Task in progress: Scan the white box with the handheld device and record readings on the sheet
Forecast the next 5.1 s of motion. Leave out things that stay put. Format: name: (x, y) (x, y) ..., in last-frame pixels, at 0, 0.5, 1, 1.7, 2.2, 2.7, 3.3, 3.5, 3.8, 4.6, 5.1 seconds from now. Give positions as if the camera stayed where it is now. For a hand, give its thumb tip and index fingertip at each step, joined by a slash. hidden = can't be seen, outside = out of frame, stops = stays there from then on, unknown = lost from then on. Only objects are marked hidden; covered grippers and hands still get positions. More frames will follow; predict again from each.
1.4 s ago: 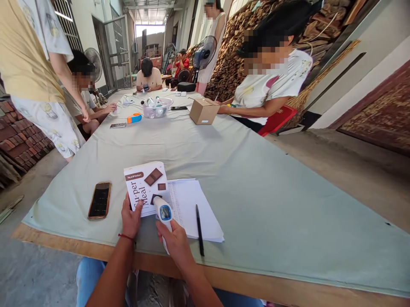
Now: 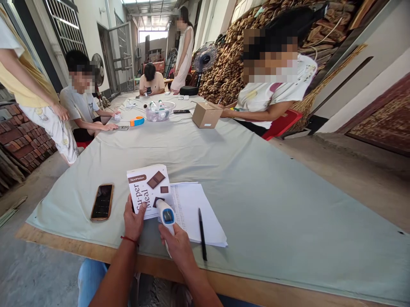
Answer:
white Super Meal box: (149, 191) (149, 191) (131, 186) (122, 186) stops
white and blue infrared thermometer: (167, 217) (168, 217) (180, 221) (234, 224) (230, 218) (227, 216) (237, 227) stops
black pen: (202, 234) (202, 234) (202, 234) (202, 234) (202, 234) (202, 234) (197, 221) (201, 229) (216, 241) (220, 250) (223, 250)
left hand: (144, 203)/(137, 193) (144, 205)/(137, 197) (135, 202)/(115, 195) (172, 228)/(177, 215) (176, 237)/(178, 227) (175, 235)/(176, 224) (177, 237)/(176, 226) (173, 230)/(175, 226) stops
right hand: (159, 222)/(163, 235) (160, 223)/(163, 235) (174, 228)/(173, 236) (226, 230)/(226, 220) (226, 224)/(232, 216) (227, 225)/(236, 217) (198, 227)/(191, 214) (201, 226)/(190, 214) (201, 226)/(200, 226) (194, 231)/(192, 230) (194, 230)/(194, 232)

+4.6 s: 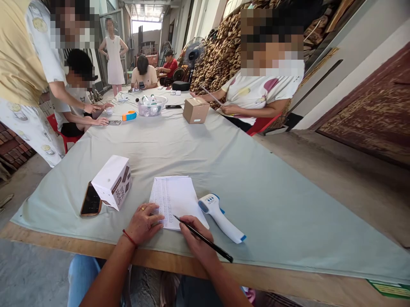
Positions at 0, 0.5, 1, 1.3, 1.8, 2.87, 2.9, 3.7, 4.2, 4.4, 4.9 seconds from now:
black pen: (204, 239) (206, 239) (203, 237) (197, 232) (192, 241) (197, 237) (197, 237) (212, 235) (202, 243) (182, 250) (180, 258)
white paper record sheets: (176, 201) (176, 201) (176, 201) (176, 201) (176, 201) (175, 199) (175, 199) (175, 200) (176, 201) (172, 204) (167, 207)
left hand: (162, 224)/(164, 219) (162, 225)/(164, 219) (164, 230)/(163, 209) (164, 228)/(156, 200) (166, 226)/(153, 197) (158, 205)/(150, 194) (158, 204)/(150, 194) (161, 209)/(149, 198) (160, 214)/(162, 220) (157, 217)/(159, 223) (146, 217)/(147, 228)
right hand: (181, 223)/(179, 222) (181, 222)/(181, 224) (187, 218)/(186, 218) (193, 218)/(190, 212) (179, 224)/(181, 217) (183, 215)/(180, 213) (184, 214)/(180, 213) (194, 211)/(189, 210) (185, 217)/(179, 215) (169, 222)/(160, 219) (167, 232)/(157, 229)

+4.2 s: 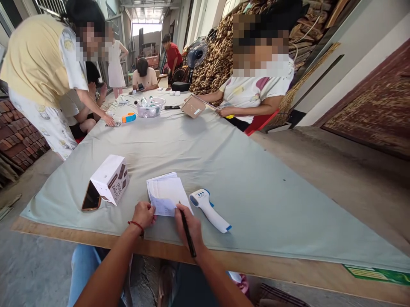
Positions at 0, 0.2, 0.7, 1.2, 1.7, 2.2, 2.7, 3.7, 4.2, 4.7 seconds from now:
black pen: (186, 229) (169, 236) (169, 244) (167, 245) (169, 244) (169, 241) (185, 232) (178, 221) stops
white paper record sheets: (168, 195) (164, 198) (160, 201) (160, 203) (161, 200) stops
left hand: (155, 208)/(157, 213) (152, 211)/(154, 216) (142, 211)/(143, 221) (153, 218)/(149, 196) (164, 209)/(158, 189) (151, 227)/(152, 208) (154, 229)/(153, 207) (153, 221)/(154, 209) stops
right hand: (176, 209)/(172, 208) (162, 214)/(154, 211) (159, 223)/(151, 221) (156, 227)/(150, 223) (160, 225)/(154, 220) (160, 225)/(155, 218) (166, 214)/(162, 212) (161, 219)/(162, 223) stops

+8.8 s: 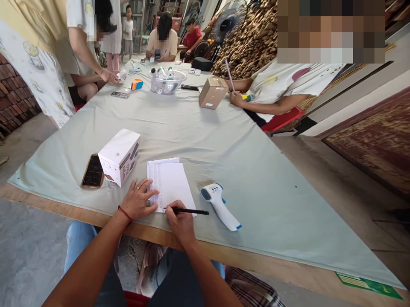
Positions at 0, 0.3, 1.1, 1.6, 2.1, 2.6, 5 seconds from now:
white Super Meal box: (120, 157) (120, 157) (117, 155) (128, 159) (137, 164) (137, 164) hidden
white and blue infrared thermometer: (220, 206) (220, 206) (213, 194) (213, 191) (159, 192) (152, 189) (234, 203)
black pen: (186, 211) (198, 221) (179, 198) stops
left hand: (157, 206)/(158, 194) (156, 206)/(158, 194) (126, 175)/(99, 165) (126, 176)/(114, 166) (126, 175)/(123, 167) (129, 175)/(123, 168) unknown
right hand: (169, 206)/(169, 212) (182, 202)/(179, 199) (210, 200)/(221, 195) (204, 196)/(204, 194) (153, 197)/(153, 209) (147, 194)/(148, 205) (219, 205)/(213, 213)

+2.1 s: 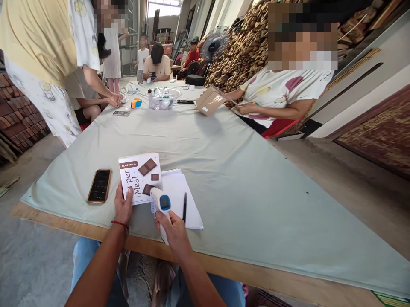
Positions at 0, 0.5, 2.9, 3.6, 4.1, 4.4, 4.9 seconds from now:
white Super Meal box: (140, 178) (141, 178) hidden (124, 173) stops
white and blue infrared thermometer: (163, 205) (155, 202) (238, 214) (230, 209) (223, 205) (228, 210) (230, 217)
right hand: (158, 210)/(159, 223) (151, 207)/(153, 218) (224, 217)/(220, 226) (222, 214)/(229, 209) (220, 211)/(229, 208) (204, 208)/(208, 201) (187, 208)/(182, 198)

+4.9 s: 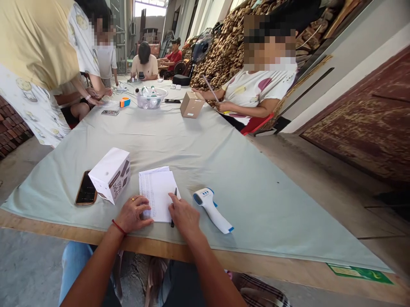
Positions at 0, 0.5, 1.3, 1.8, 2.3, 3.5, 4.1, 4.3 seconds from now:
black pen: (174, 207) (187, 213) (181, 225) (178, 224) stops
right hand: (174, 204)/(170, 195) (181, 205)/(172, 200) (162, 219)/(163, 221) stops

